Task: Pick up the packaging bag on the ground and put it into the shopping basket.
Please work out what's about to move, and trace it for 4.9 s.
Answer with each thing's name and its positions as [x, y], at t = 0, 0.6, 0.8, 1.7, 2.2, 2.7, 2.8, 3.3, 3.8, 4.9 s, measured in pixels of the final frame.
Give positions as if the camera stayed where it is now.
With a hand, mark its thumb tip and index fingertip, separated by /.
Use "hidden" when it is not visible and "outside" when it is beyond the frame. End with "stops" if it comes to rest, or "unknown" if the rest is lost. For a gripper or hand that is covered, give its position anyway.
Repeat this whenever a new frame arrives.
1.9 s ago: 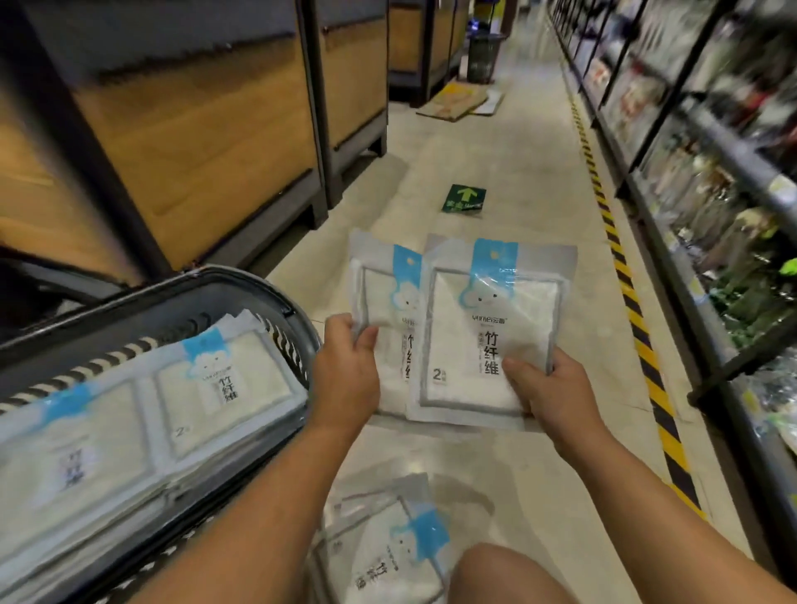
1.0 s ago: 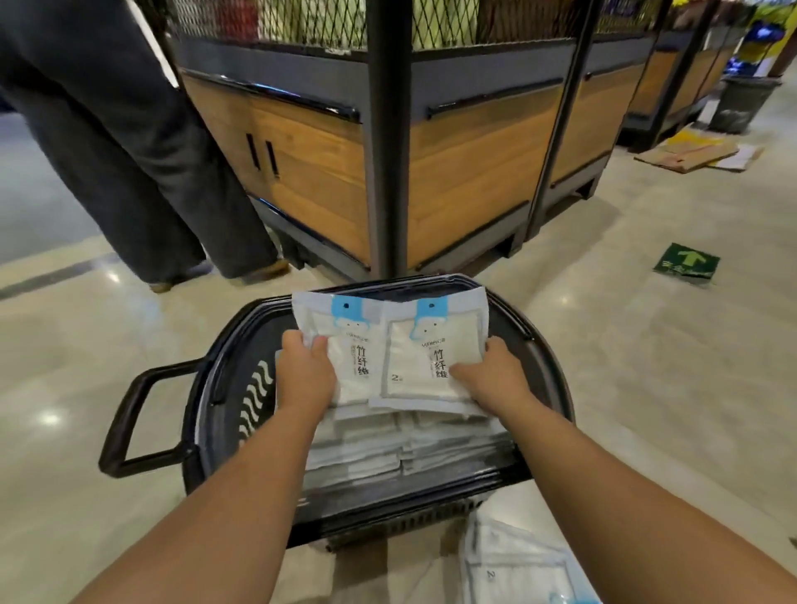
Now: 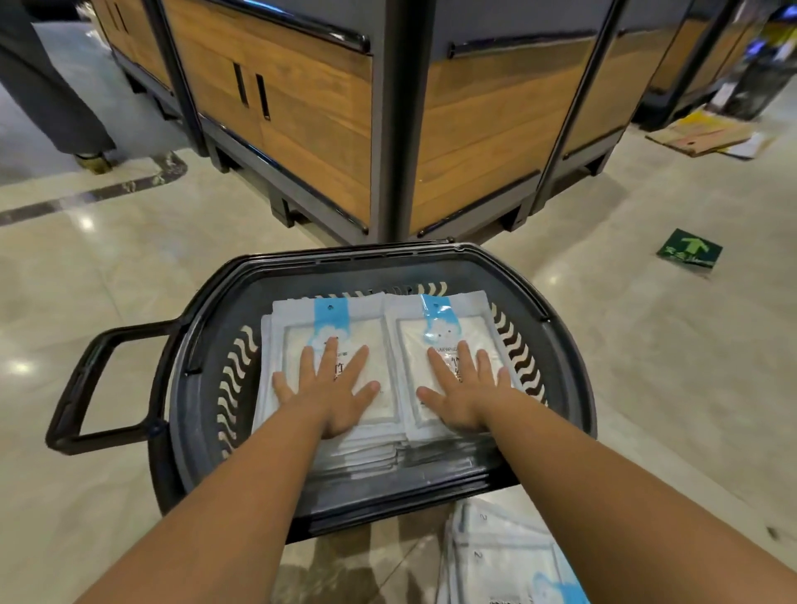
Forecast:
white and blue cloth packet: hidden hidden hidden hidden [492, 534] [492, 534] [546, 566] [543, 593] [641, 466] [361, 343]
white and blue cloth packet: [513, 575] [513, 575] [513, 575] [513, 575] [513, 575] outside outside outside [783, 538] [472, 350]
left hand: [376, 382]/[363, 346] [385, 356]/[370, 340] [444, 329]/[431, 292] [695, 510]/[704, 455] outside/[513, 559] outside/[558, 578] [551, 587]/[526, 546] [520, 571]/[518, 552] [624, 486]/[633, 496] [331, 347]/[319, 332]
right hand: [422, 389]/[435, 350] [464, 359]/[469, 324] [553, 343]/[558, 307] outside outside outside outside outside outside [505, 349]/[517, 345]

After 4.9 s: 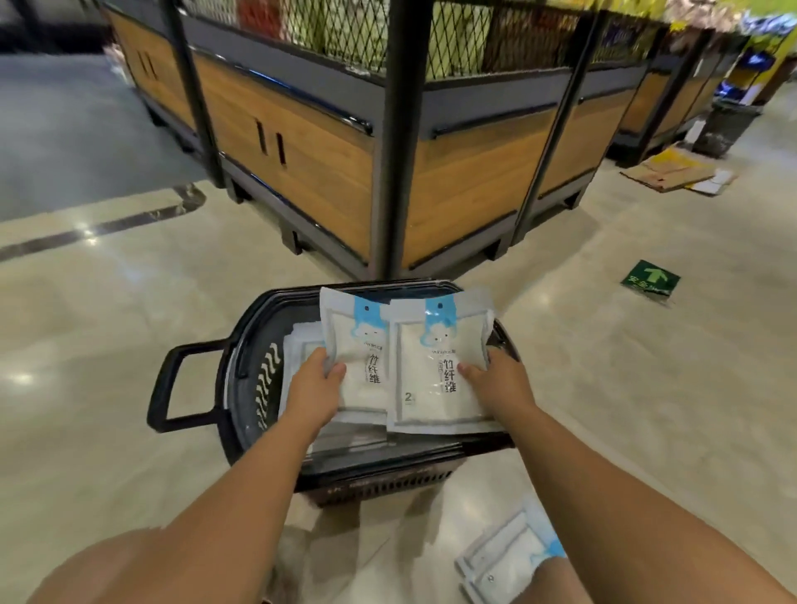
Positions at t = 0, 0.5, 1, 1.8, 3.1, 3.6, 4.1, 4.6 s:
white and blue cloth packet: [361, 357] [350, 374] [341, 380] stops
white and blue cloth packet: [442, 364] [422, 367] [433, 366] stops
white and blue cloth packet: [533, 557] [533, 557] [533, 557] [533, 557] [533, 557] [533, 557] [552, 571] [563, 553]
white and blue cloth packet: [513, 560] [513, 560] [513, 560] [513, 560] [513, 560] [513, 560] outside outside
left hand: [342, 360]/[332, 349] [323, 381]/[298, 356] [357, 395]/[352, 365] [394, 372]/[378, 334] [558, 523]/[564, 480] [499, 562]/[504, 525] [504, 578]/[486, 552] [514, 538]/[508, 543]
right hand: [464, 363]/[473, 360] [448, 377]/[459, 338] [432, 383]/[432, 362] [443, 371]/[462, 339] outside/[719, 596] outside outside outside

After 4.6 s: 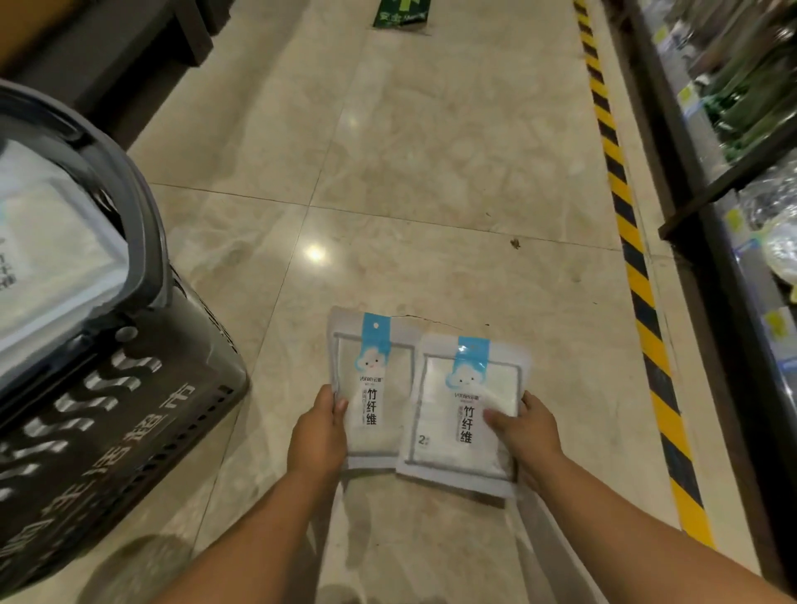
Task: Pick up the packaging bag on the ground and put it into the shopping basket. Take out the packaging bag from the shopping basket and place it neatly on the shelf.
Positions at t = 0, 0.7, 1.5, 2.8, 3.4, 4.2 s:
black shopping basket: [81, 336] [81, 336] [81, 336] [81, 336] [81, 336] [2, 355]
white and blue cloth packet: [372, 392] [249, 70] outside outside stops
white and blue cloth packet: [464, 415] [477, 140] outside [117, 295] stops
left hand: [341, 399]/[335, 409] [228, 137]/[234, 153] outside outside outside outside
right hand: [485, 420]/[504, 406] [541, 99]/[541, 94] outside outside outside/[4, 270] outside/[35, 64]

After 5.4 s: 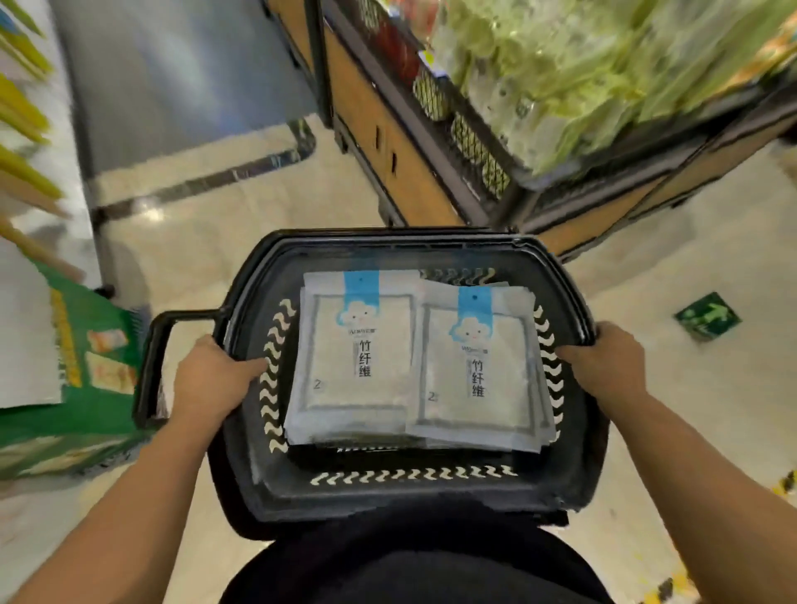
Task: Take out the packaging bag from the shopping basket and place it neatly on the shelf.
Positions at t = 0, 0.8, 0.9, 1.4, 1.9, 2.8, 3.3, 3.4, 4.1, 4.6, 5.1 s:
black shopping basket: [408, 380] [319, 212] [298, 172] [192, 88] [170, 10] outside outside outside outside outside outside
left hand: [272, 363]/[235, 357] [191, 179]/[160, 177] [166, 137]/[134, 140] [35, 28]/outside outside outside outside outside outside outside outside
right hand: [564, 354]/[582, 351] [443, 161]/[455, 157] [414, 107]/[426, 101] [288, 4]/outside outside outside outside outside outside outside outside

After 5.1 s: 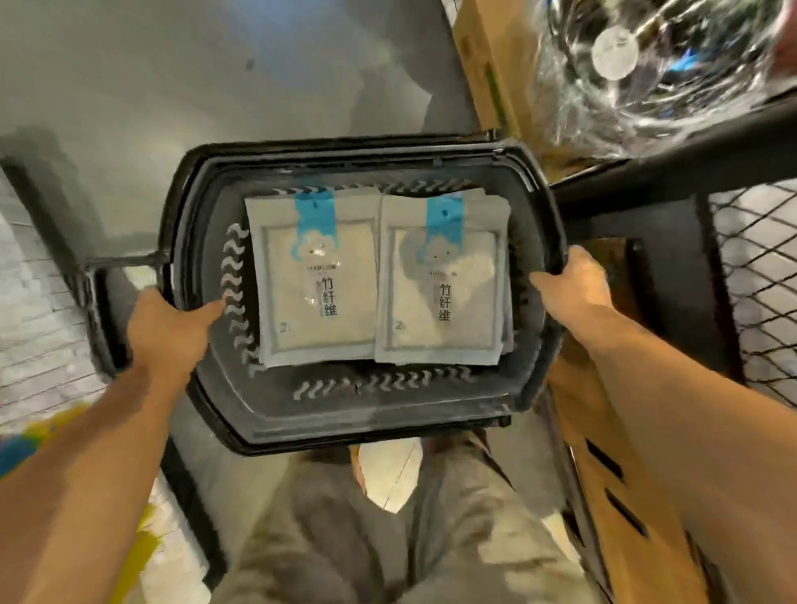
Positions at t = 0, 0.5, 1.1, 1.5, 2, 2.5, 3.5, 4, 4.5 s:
black shopping basket: [361, 293] [387, 276] stops
white and blue cloth packet: [319, 276] [319, 276] [319, 276] [344, 272] [334, 284] [335, 194] hidden hidden outside
white and blue cloth packet: [442, 280] [442, 280] [442, 280] [451, 274] [464, 277] [565, 196] hidden hidden outside
left hand: [225, 296]/[188, 302] [285, 275]/[253, 277] [320, 274]/[299, 255] [341, 285]/[306, 277] [309, 275]/[305, 275] [273, 228]/[272, 244] unknown
right hand: [534, 272]/[547, 264] [496, 270]/[509, 263] [434, 289]/[465, 269] [441, 287]/[475, 274] [487, 267]/[490, 259] [780, 200]/[785, 173] unknown

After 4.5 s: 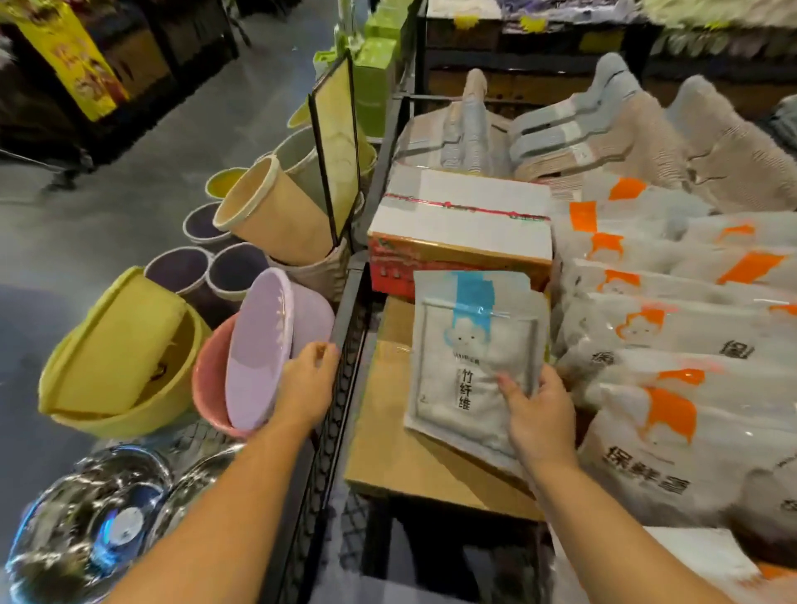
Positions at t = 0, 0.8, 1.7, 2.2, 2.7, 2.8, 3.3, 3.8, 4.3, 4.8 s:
white and blue cloth packet: [423, 355] [418, 276] [420, 273] hidden hidden hidden hidden hidden hidden hidden
white and blue cloth packet: [476, 367] [474, 280] [464, 289] [464, 289] hidden hidden hidden hidden hidden hidden
left hand: [332, 346]/[332, 351] [335, 384]/[327, 380] [329, 406]/[310, 403] outside outside outside outside outside outside unknown
right hand: [500, 371]/[508, 365] [452, 338]/[446, 312] [422, 472]/[405, 379] [307, 555]/[312, 502] outside outside outside outside outside outside

